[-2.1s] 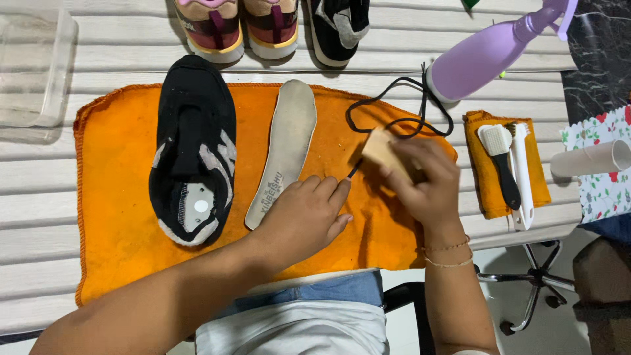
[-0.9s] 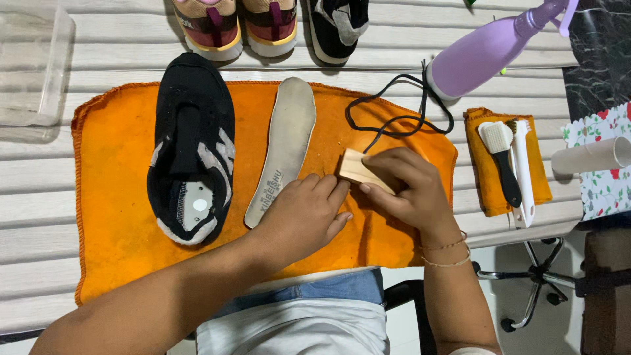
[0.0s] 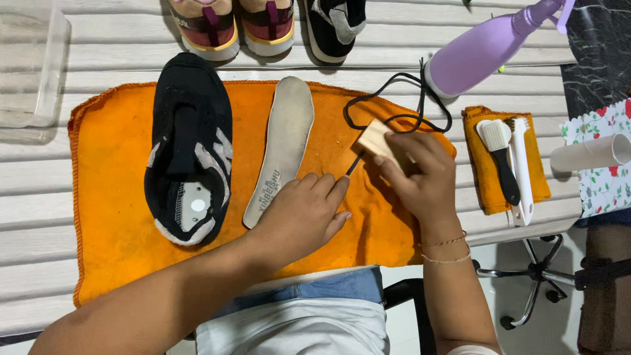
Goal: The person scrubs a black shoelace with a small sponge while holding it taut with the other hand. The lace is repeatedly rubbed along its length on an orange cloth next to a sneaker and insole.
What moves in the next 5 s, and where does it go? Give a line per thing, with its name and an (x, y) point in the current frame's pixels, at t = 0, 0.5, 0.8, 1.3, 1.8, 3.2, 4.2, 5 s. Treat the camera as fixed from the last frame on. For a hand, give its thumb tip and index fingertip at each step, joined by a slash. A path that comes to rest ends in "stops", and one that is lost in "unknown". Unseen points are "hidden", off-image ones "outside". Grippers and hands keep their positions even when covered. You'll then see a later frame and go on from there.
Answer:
small wooden scrubbing block: (383, 144) (375, 157) (373, 150) (376, 146) (386, 138) (366, 156) (364, 165) (364, 160)
right hand: (378, 157)/(388, 135) (371, 169)/(378, 147) (368, 162)/(374, 140) (373, 160)/(381, 137) (381, 151)/(392, 130) (362, 168)/(371, 148) (358, 178)/(370, 155) (360, 171)/(369, 152)

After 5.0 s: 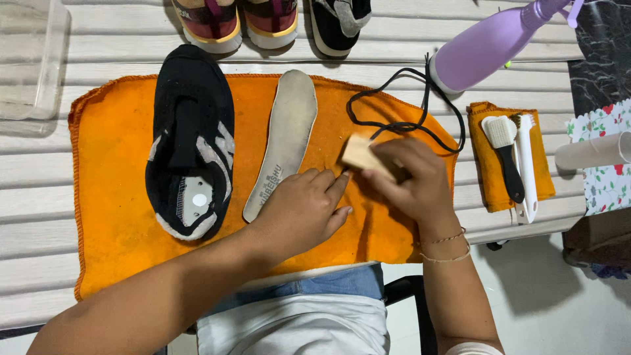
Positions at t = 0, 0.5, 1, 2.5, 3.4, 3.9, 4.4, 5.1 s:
small wooden scrubbing block: (367, 157) (394, 135) (366, 163) (364, 162) (388, 138) (369, 162) (365, 159) (364, 164)
left hand: (347, 206)/(345, 178) (345, 206)/(345, 178) (344, 207)/(345, 179) (340, 196)/(346, 180) (341, 195)/(346, 177) (340, 197)/(345, 183) (333, 196)/(338, 186) (333, 196)/(339, 184)
right hand: (363, 168)/(372, 148) (385, 148)/(402, 128) (362, 175)/(369, 154) (360, 172)/(367, 152) (380, 151)/(395, 129) (365, 175)/(376, 152) (362, 172)/(369, 151) (360, 177)/(367, 155)

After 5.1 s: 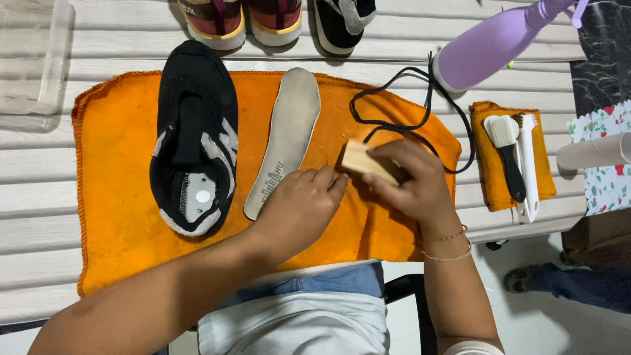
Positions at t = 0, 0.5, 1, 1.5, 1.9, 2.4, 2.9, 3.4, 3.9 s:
small wooden scrubbing block: (367, 162) (391, 136) (377, 155) (368, 159) (371, 151) (392, 134) (368, 166) (375, 144) (388, 137)
right hand: (362, 175)/(370, 153) (385, 149)/(399, 129) (375, 166)/(385, 143) (365, 170)/(373, 147) (367, 164)/(377, 142) (386, 148)/(399, 127) (366, 176)/(372, 156) (373, 157)/(383, 137) (384, 152)/(396, 133)

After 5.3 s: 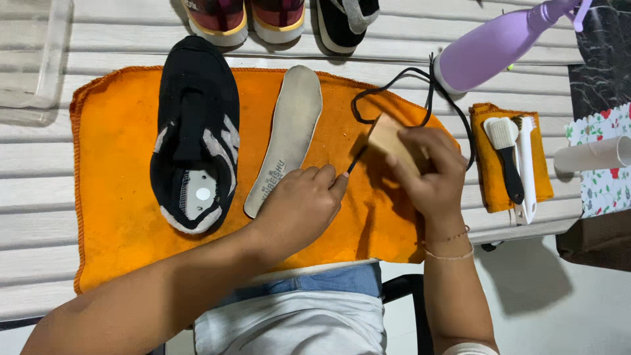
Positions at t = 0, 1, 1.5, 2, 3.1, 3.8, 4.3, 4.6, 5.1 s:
small wooden scrubbing block: (392, 139) (390, 137) (384, 147) (367, 161) (371, 155) (370, 161) (395, 133) (375, 151) (393, 137)
left hand: (336, 194)/(343, 179) (337, 194)/(342, 182) (336, 194)/(344, 178) (337, 194)/(344, 179) (335, 193)/(341, 180) (333, 192)/(342, 182) (330, 190)/(340, 186) (329, 189)/(336, 189) (328, 188)/(332, 190)
right hand: (387, 155)/(400, 135) (384, 149)/(400, 130) (380, 163)/(392, 140) (364, 171)/(372, 150) (366, 166)/(376, 146) (368, 170)/(375, 149) (389, 146)/(406, 129) (372, 165)/(385, 144) (388, 150)/(403, 134)

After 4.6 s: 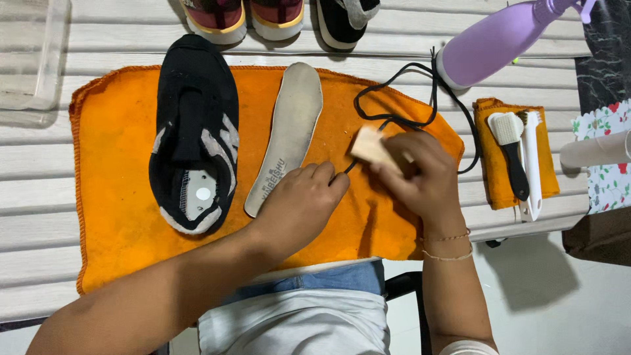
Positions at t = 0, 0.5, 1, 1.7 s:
small wooden scrubbing block: (376, 149) (394, 134) (367, 174) (380, 152)
left hand: (330, 188)/(337, 187) (329, 187)/(333, 188) (327, 181)/(335, 171) (330, 190)/(336, 171)
right hand: (373, 163)/(386, 142) (389, 147)/(405, 131) (360, 188)/(367, 165) (376, 162)/(388, 139)

